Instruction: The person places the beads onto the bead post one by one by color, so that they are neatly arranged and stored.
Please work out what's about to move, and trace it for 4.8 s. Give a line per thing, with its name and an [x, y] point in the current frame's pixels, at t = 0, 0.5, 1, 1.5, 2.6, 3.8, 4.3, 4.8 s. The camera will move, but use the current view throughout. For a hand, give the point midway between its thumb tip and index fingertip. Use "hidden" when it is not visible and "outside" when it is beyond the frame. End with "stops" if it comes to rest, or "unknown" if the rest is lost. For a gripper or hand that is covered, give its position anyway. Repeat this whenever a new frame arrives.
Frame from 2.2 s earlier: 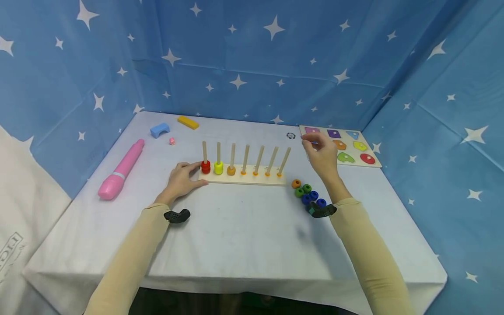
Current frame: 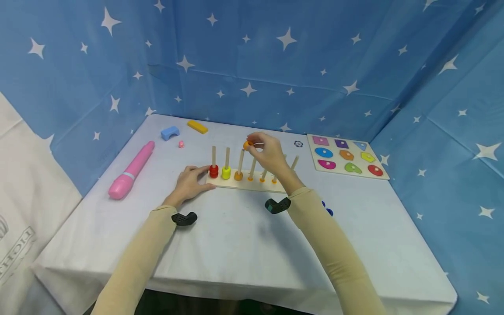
orange bead: [247, 145] [239, 171] stops
green bead: [315, 196] [315, 196] [315, 196] [315, 196] [314, 197] [266, 146] [257, 151] [251, 177]
right hand: [251, 142] [245, 145] [257, 142] [307, 138] [318, 194] [271, 143] [260, 147] [267, 145]

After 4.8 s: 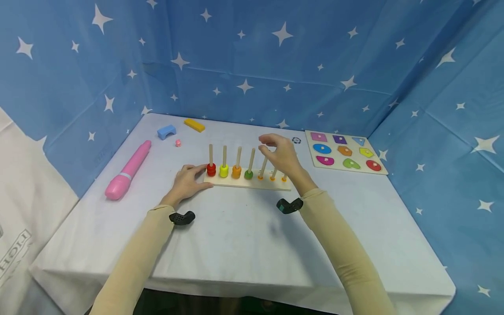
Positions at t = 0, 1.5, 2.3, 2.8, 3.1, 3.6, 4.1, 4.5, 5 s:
green bead: hidden [305, 197] [295, 149] [262, 146] [255, 146] [254, 149] [249, 170] stops
right hand: [264, 142] [306, 195] [301, 145] [266, 142] [257, 143] [256, 143] [270, 141] [308, 148] [329, 184]

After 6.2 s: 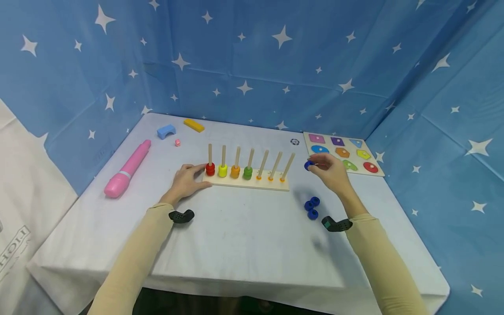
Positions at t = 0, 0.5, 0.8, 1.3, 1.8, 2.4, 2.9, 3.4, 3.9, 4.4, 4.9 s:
blue bead: [309, 165] [278, 149] [270, 149] [259, 176] stops
blue bead: [315, 201] [315, 201] [315, 201] [315, 201] [315, 201] [315, 201] [315, 201] [315, 198] [308, 159] [280, 148] [269, 150]
right hand: [314, 162] [282, 144] [274, 145] [271, 146] [294, 144] [317, 174] [321, 194] [320, 193] [315, 155] [285, 144] [273, 146]

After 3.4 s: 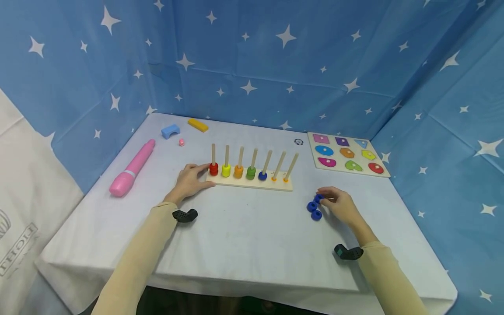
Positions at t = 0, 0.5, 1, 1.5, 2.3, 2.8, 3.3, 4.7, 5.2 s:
blue bead: [318, 199] [312, 159] [283, 148] [272, 150] [263, 172] stops
blue bead: [312, 207] [312, 207] [312, 207] [312, 207] [312, 207] [312, 207] [311, 207] [283, 148] [272, 150]
right hand: [324, 194] [318, 156] [288, 144] [276, 145] [296, 154] [313, 175] [314, 199] [286, 143] [274, 145]

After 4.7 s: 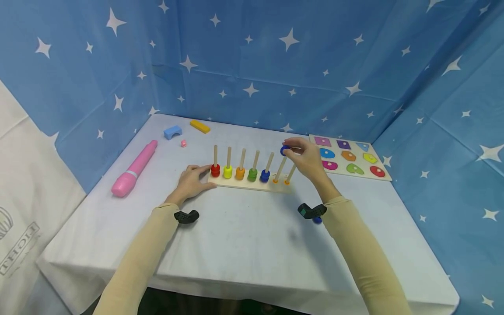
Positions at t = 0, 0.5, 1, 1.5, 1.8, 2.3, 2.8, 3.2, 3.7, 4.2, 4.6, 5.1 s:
blue bead: [285, 151] [274, 152] [267, 169] stops
blue bead: [317, 220] [317, 220] [317, 220] [317, 220] [317, 220] [317, 220] [317, 214] [314, 169] [288, 151] [274, 151] [272, 154] [268, 165]
right hand: [288, 145] [276, 147] [279, 148] [307, 169] [317, 190] [323, 210] [322, 209] [319, 165] [292, 146] [278, 146] [276, 147] [281, 146]

